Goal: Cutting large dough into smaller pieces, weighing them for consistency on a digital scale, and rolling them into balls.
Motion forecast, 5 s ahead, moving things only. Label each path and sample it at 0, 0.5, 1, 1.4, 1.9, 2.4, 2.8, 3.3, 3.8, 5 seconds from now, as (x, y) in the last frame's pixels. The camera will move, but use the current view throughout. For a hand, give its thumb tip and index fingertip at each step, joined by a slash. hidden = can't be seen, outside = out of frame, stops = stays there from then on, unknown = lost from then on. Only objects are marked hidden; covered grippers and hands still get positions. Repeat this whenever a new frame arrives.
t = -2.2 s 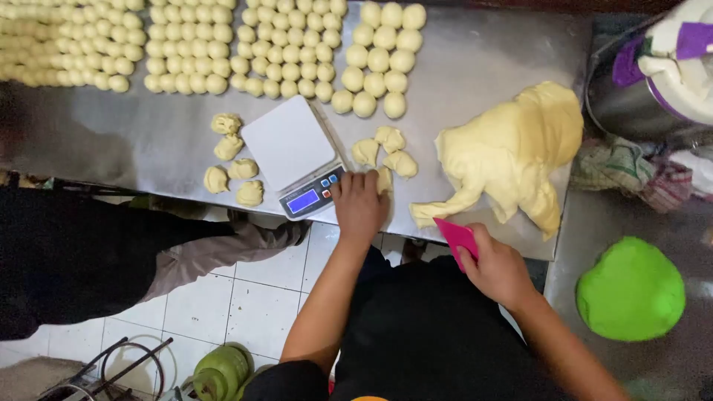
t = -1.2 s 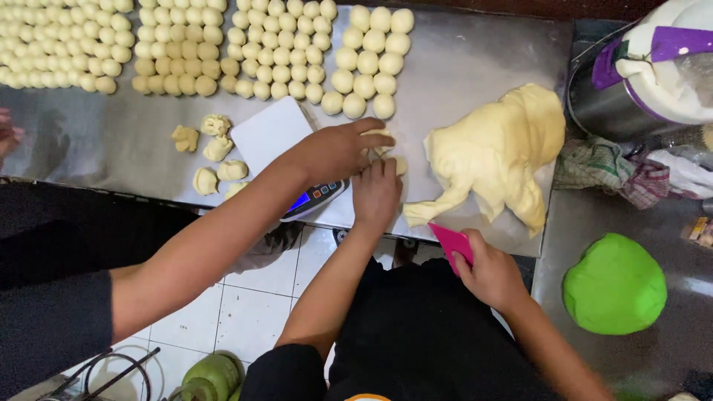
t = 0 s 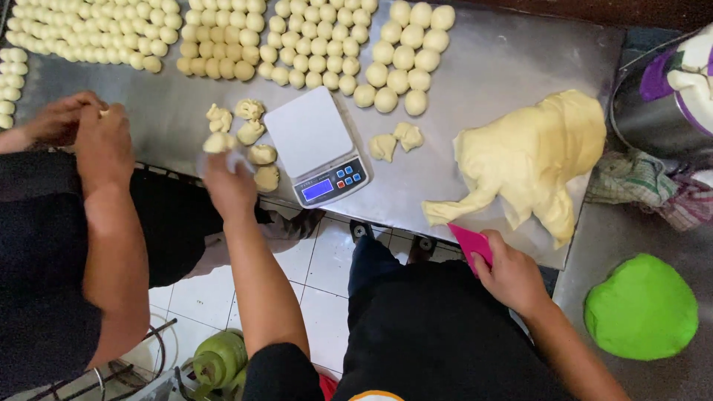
pink dough scraper: (471, 246) (476, 248) (469, 246) (465, 249) (479, 257) (489, 246) (498, 186) (480, 227) (452, 209) (476, 178)
small dough piece: (382, 147) (388, 151) (236, 159) stops
small dough piece: (408, 136) (408, 136) (408, 136) (414, 135) (229, 83) (235, 95) stops
medium dough portion: hidden hidden hidden hidden hidden hidden hidden (434, 205) (431, 212) (309, 145)
left hand: (237, 163)/(227, 152) (385, 169)/(380, 153) (245, 167)/(229, 171) (411, 146)/(403, 122) (224, 88)/(220, 87) (421, 203)/(423, 179) (472, 221)/(485, 196) (430, 207)/(429, 194) (432, 239)/(420, 202) (461, 185)/(465, 175)
right hand: (478, 254)/(484, 239) (480, 259)/(490, 240) (475, 257)/(482, 239) (470, 261)/(476, 243) (480, 270)/(492, 252) (488, 256)/(507, 244) (508, 206)/(515, 186) (480, 233)/(495, 208) (445, 212)/(452, 186) (475, 188)/(491, 165)

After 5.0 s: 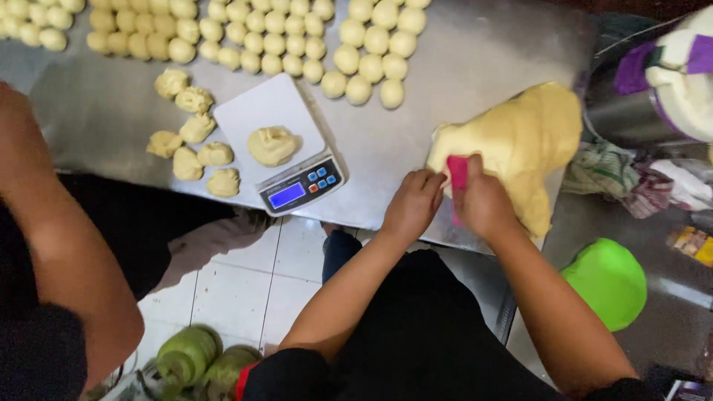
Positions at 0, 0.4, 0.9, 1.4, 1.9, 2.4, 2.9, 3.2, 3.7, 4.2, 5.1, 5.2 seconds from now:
pink dough scraper: (457, 180) (458, 226) (406, 167) (469, 218) (467, 236) (432, 178) (435, 206) (433, 204) (437, 207) (479, 228) (483, 223) (495, 196)
large dough mass: (510, 147) (508, 153) (510, 155) (510, 155) (510, 156) (513, 153) (513, 153) (513, 153) (513, 153) (513, 153) (525, 150) (528, 147)
medium dough portion: (272, 145) (272, 145) (272, 145) (272, 145) (272, 145) (272, 145) (269, 146) (275, 147) (279, 146) (280, 141) (500, 31) (500, 31)
left hand: (442, 187)/(445, 177) (414, 213)/(419, 203) (387, 209)/(379, 200) (350, 182)/(345, 176) (423, 200)/(422, 192) (416, 206)/(413, 201) (292, 157)/(295, 161) (243, 142)/(218, 133) (278, 137)/(279, 132) (278, 172)/(266, 114) (467, 159)/(478, 127) (461, 168)/(469, 138)
right hand: (457, 191)/(472, 166) (457, 232)/(474, 209) (417, 181)/(419, 158) (462, 227)/(487, 214) (462, 243)/(489, 225) (443, 192)/(443, 171) (437, 211)/(455, 186) (437, 209)/(451, 186) (438, 212)/(454, 188) (478, 234)/(500, 216) (476, 229)/(499, 215) (494, 211)/(512, 196)

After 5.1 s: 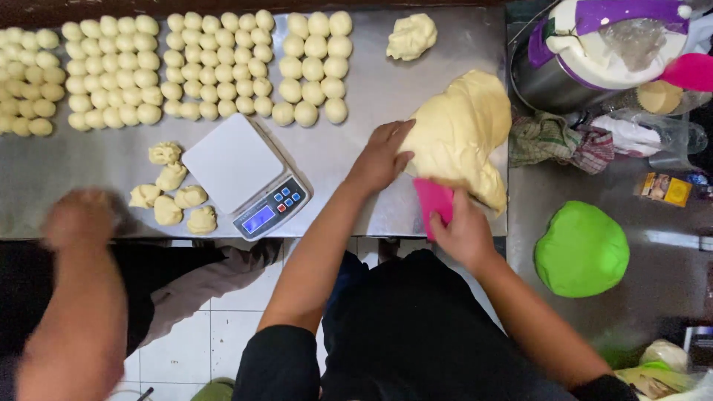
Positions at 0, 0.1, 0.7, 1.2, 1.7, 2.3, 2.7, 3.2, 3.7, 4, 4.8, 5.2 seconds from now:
pink dough scraper: (435, 205) (436, 178) (386, 162) (434, 214) (439, 170) (431, 199) (383, 210) (353, 194) (406, 232) (418, 225) (395, 233) (446, 224)
medium dough portion: hidden hidden (375, 191) (231, 168) (229, 170) (229, 170) (229, 170) (222, 166) (221, 172) (226, 172) (359, 211) (378, 86)
left hand: (410, 152)/(412, 122) (408, 162)/(408, 134) (371, 207)/(366, 191) (221, 178)/(203, 177) (430, 196)/(433, 173) (378, 213)/(381, 188) (366, 209)/(360, 194) (240, 168)/(210, 172) (195, 178)/(195, 176) (231, 198)/(192, 157) (364, 224)/(355, 195) (407, 128)/(393, 94)
right hand: (429, 212)/(447, 195) (439, 192)/(452, 174) (388, 167)/(398, 141) (430, 222)/(450, 212) (440, 180)/(448, 160) (428, 203)/(446, 183) (389, 222)/(389, 203) (365, 205)/(364, 188) (412, 241)/(415, 221) (421, 233)/(430, 216) (394, 240)/(394, 212) (448, 231)/(462, 216)

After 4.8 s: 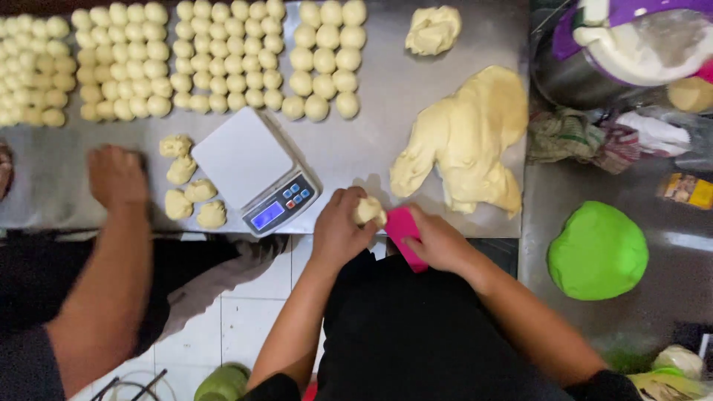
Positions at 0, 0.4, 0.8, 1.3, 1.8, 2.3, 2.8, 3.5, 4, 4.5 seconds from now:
pink dough scraper: (404, 234) (458, 226) (403, 167) (397, 186) (402, 199) (401, 201) (418, 208) (400, 173) (495, 193) (494, 216)
medium dough portion: (369, 209) (389, 82) stops
medium dough portion: hidden hidden (400, 188) (301, 185) (235, 164) (241, 165) (296, 168) (395, 208) (398, 189) (488, 28)
left hand: (374, 224)/(366, 195) (421, 127)/(408, 91) (406, 198)/(403, 177) (316, 192)/(280, 173) (210, 190)/(200, 195) (247, 194)/(228, 140) (288, 183)/(279, 138) (389, 224)/(393, 193) (391, 199)/(398, 167) (472, 103)/(487, 87)
right hand: (404, 241)/(404, 212) (460, 233)/(474, 218) (418, 180)/(414, 164) (405, 200)/(410, 178) (408, 212)/(418, 193) (403, 214)/(417, 198) (417, 215)/(435, 199) (415, 185)/(417, 167) (488, 198)/(514, 188) (492, 225)/(513, 214)

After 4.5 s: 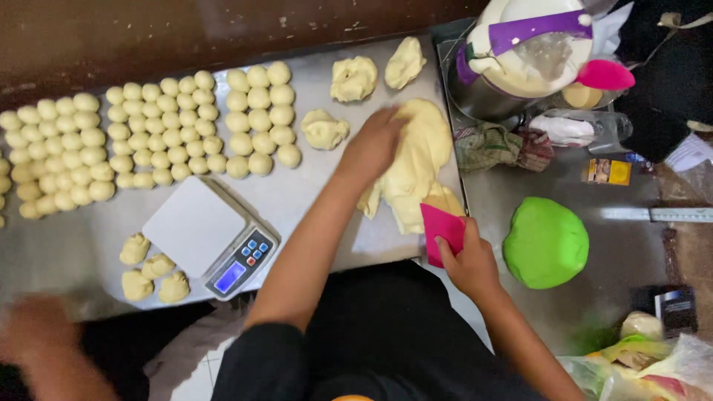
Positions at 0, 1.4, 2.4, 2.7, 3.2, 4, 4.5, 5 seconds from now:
pink dough scraper: (441, 232) (366, 171) (374, 219) (339, 222) (360, 235) (390, 249) (366, 237) (331, 220)
medium dough portion: hidden (349, 185) (337, 223) (288, 231) (191, 229) (226, 218) (338, 241) (290, 240)
left hand: (397, 136)/(407, 120) (364, 199)/(348, 162) (344, 242)/(326, 228) (306, 239)/(278, 227) (151, 244)/(140, 253) (235, 233)/(214, 193) (347, 271)/(336, 230) (301, 249)/(274, 224)
right hand: (441, 240)/(458, 226) (370, 188)/(380, 169) (372, 223)/(382, 202) (337, 225)/(348, 201) (356, 238)/(367, 216) (393, 255)/(401, 237) (370, 247)/(375, 226) (338, 229)/(343, 211)

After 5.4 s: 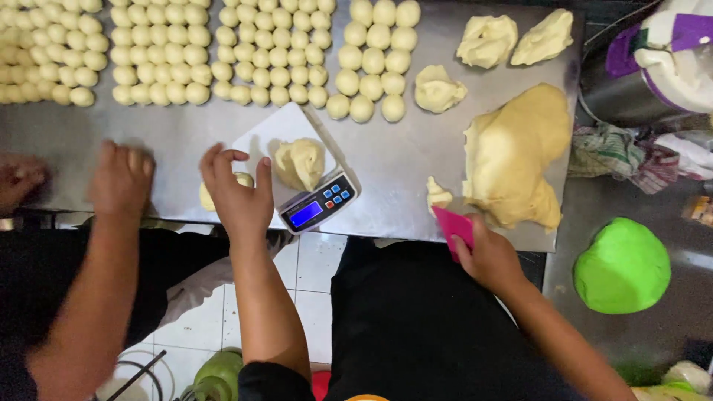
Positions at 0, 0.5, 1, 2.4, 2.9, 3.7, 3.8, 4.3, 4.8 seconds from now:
pink dough scraper: (453, 231) (465, 232) (463, 225) (523, 236) (603, 125) (449, 233) (451, 253) (538, 213) (524, 223)
large dough mass: (516, 156) (516, 156) (516, 156) (516, 156) (521, 157) (486, 204) (477, 209) (461, 204) (453, 205)
medium dough portion: (300, 163) (300, 159) (311, 164) (442, 131) stops
left hand: (266, 160)/(244, 158) (305, 174)/(287, 139) (311, 185)/(303, 150) (444, 212)/(449, 189) (519, 225)/(529, 170) (448, 208)/(441, 189) (462, 210)/(439, 190) (447, 217)/(428, 192) (450, 204)/(404, 178)
right hand: (456, 240)/(467, 221) (465, 241)/(481, 221) (462, 236)/(480, 218) (522, 240)/(538, 232) (603, 140)/(623, 123) (470, 252)/(462, 235) (462, 266)/(456, 246) (524, 219)/(532, 193) (524, 241)/(530, 224)

